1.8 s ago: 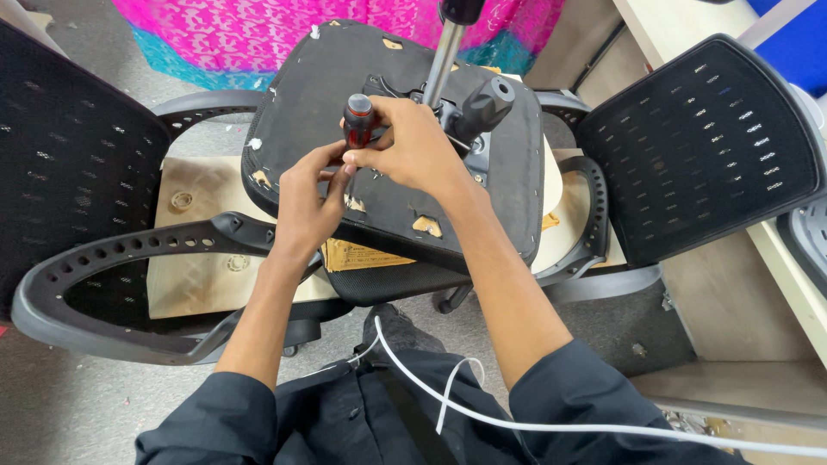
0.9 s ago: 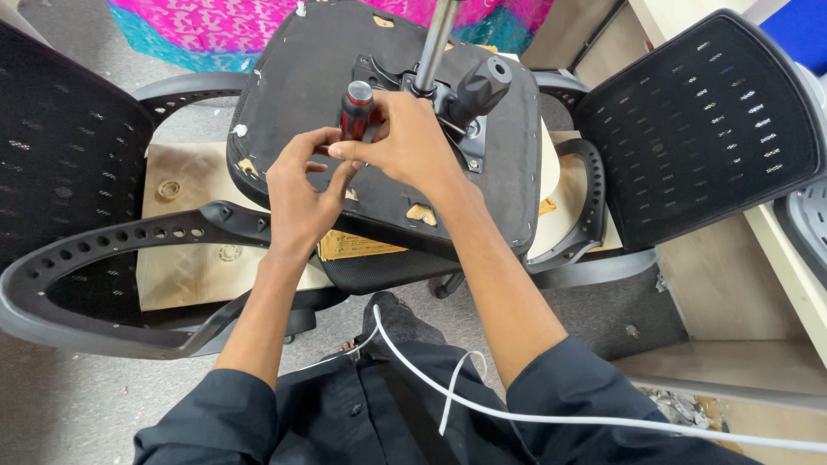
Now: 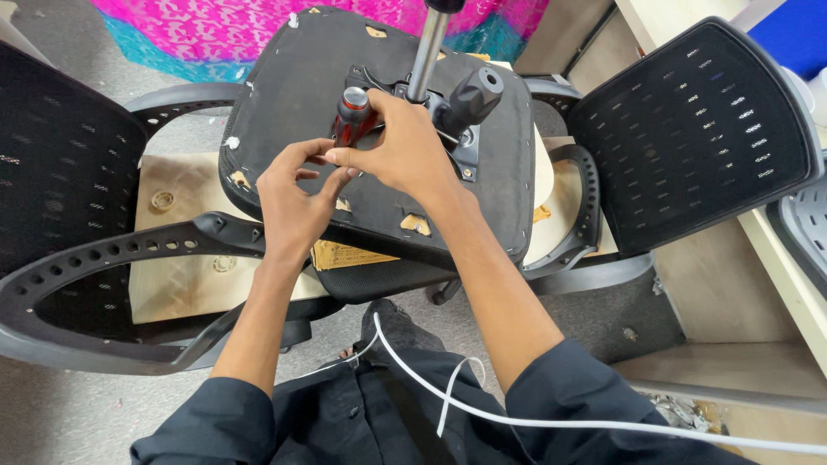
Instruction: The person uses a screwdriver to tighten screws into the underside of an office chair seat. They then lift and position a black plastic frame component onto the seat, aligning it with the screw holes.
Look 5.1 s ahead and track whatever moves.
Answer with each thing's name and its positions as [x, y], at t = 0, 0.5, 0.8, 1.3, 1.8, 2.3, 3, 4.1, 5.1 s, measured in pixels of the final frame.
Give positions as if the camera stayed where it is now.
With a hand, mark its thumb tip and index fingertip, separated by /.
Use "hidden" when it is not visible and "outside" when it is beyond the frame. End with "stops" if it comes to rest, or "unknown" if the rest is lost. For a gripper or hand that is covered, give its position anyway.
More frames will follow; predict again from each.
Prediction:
left hand: [351, 170]/[331, 143] [346, 159]/[337, 135] [348, 164]/[331, 148] [344, 163]/[336, 138] [335, 162]/[326, 143] [353, 171]/[330, 150] [348, 172]/[327, 144] [343, 167]/[334, 140] [351, 175]/[332, 151]
right hand: [331, 159]/[354, 124] [332, 152]/[339, 119] [325, 162]/[347, 131] [327, 161]/[343, 130] [328, 160]/[347, 125] [327, 162]/[354, 133] [329, 167]/[349, 133] [326, 164]/[329, 123] [331, 170]/[347, 135]

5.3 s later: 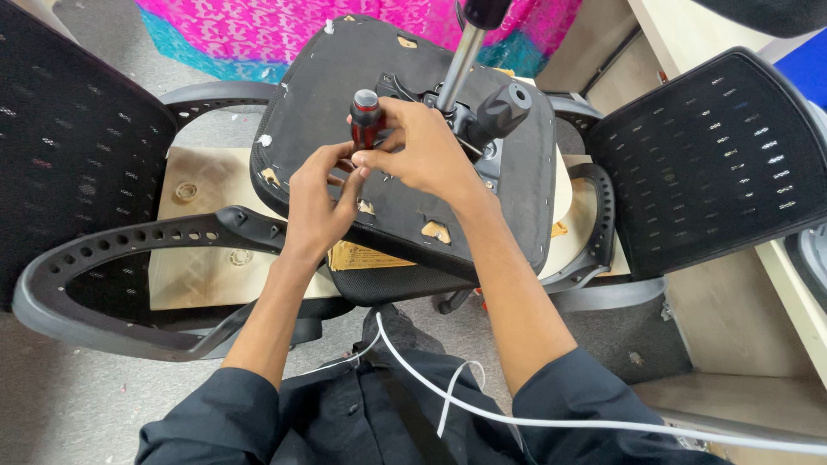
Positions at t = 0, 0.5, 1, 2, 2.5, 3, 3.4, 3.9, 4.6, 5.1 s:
right hand: [354, 160]/[360, 122] [352, 165]/[369, 122] [345, 168]/[364, 129] [354, 165]/[358, 131] [348, 172]/[363, 131] [352, 170]/[372, 136] [364, 163]/[368, 129] [361, 163]/[377, 131] [351, 157]/[368, 126] [343, 159]/[379, 137]

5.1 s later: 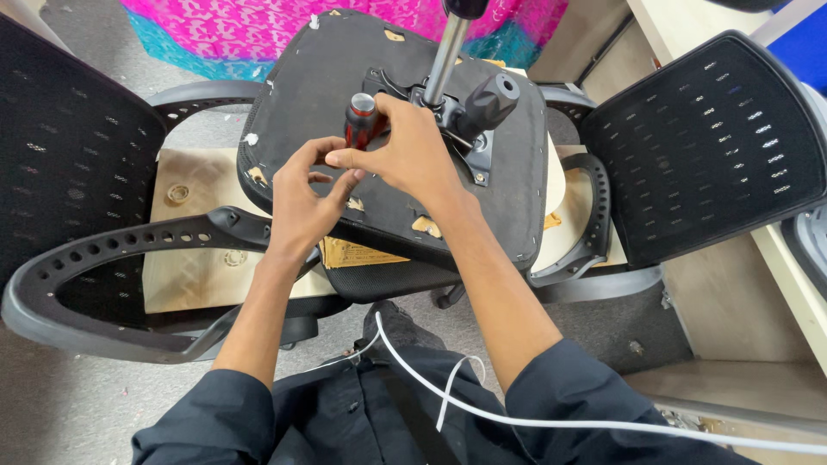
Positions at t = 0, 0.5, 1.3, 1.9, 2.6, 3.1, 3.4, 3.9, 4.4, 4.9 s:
right hand: [332, 160]/[367, 136] [344, 154]/[358, 116] [342, 155]/[346, 115] [342, 162]/[360, 131] [338, 164]/[372, 134] [343, 160]/[361, 132] [334, 168]/[372, 143] [342, 161]/[358, 137] [348, 162]/[352, 124] [330, 168]/[356, 138]

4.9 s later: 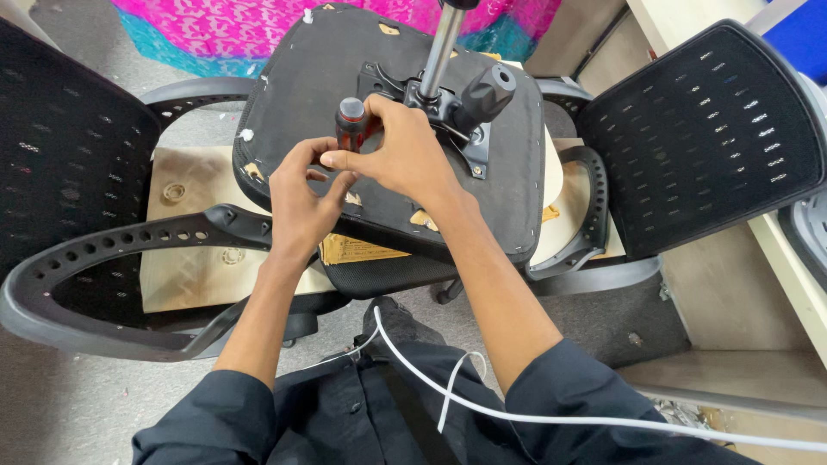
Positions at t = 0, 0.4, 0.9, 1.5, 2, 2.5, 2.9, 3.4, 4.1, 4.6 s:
red and black screwdriver: [349, 139] [346, 133] [327, 132] [330, 129] [338, 136] [346, 128] [342, 132] [343, 130] [348, 123] [343, 137]
left hand: [356, 171]/[339, 142] [354, 169]/[328, 123] [342, 165]/[314, 118] [341, 163]/[313, 115] [354, 169]/[315, 115] [355, 171]/[321, 109] [361, 174]/[321, 115] [345, 166]/[319, 113] [354, 165]/[330, 110] [361, 168]/[332, 110]
right hand: [328, 161]/[354, 130] [331, 156]/[350, 120] [324, 153]/[324, 98] [331, 151]/[330, 87] [325, 158]/[342, 113] [333, 150]/[341, 112] [322, 153]/[343, 122] [333, 154]/[335, 115] [335, 146]/[347, 110] [326, 163]/[347, 122]

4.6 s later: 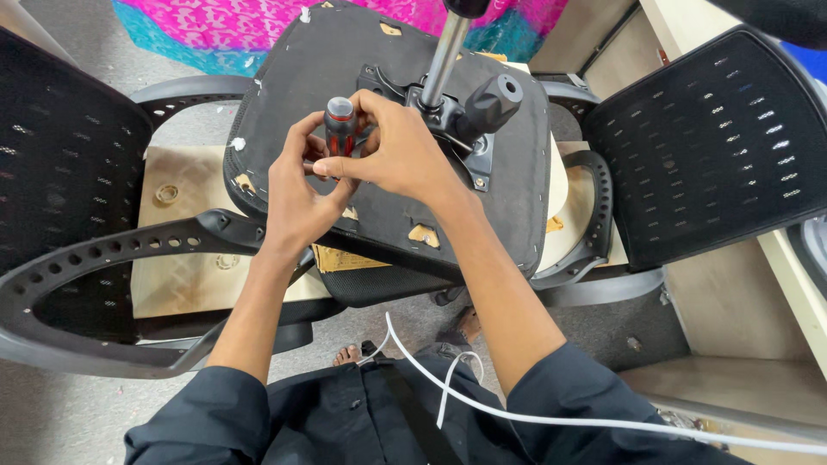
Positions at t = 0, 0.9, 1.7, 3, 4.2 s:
left hand: [358, 174]/[328, 114] [348, 172]/[321, 119] [349, 171]/[308, 116] [350, 170]/[309, 115] [355, 175]/[317, 117]

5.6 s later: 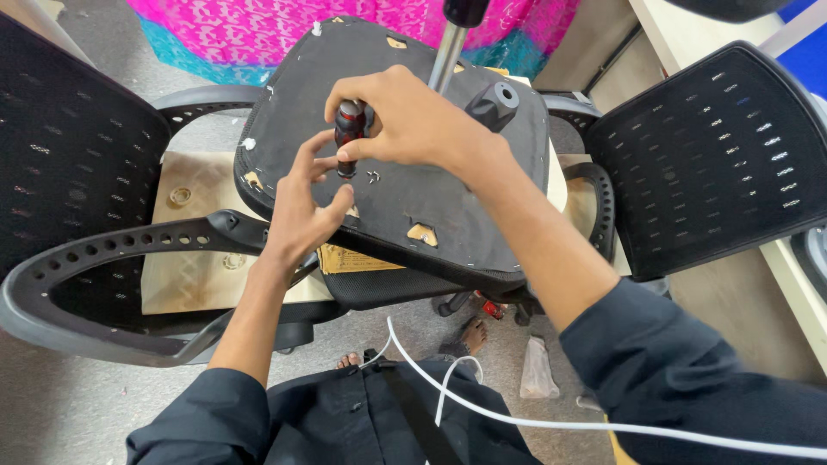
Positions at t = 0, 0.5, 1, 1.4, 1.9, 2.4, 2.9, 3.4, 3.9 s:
red and black screwdriver: [348, 142] [355, 159] [346, 165] [350, 154] [351, 163] [354, 155] [350, 162] [356, 148] [350, 163]
left hand: [346, 191]/[330, 135] [352, 213]/[339, 187] [351, 214]/[336, 209] [349, 212]/[336, 209] [348, 214]/[337, 208] [349, 213]/[336, 209] [347, 215]/[338, 207] [360, 223]/[333, 179] [359, 225]/[334, 182]
right hand: [345, 157]/[340, 119] [343, 146]/[389, 147] [319, 146]/[331, 130] [349, 163]/[344, 134] [337, 132]/[370, 143] [363, 164]/[357, 141] [349, 146]/[387, 148] [375, 157]/[349, 137] [347, 150]/[373, 154]

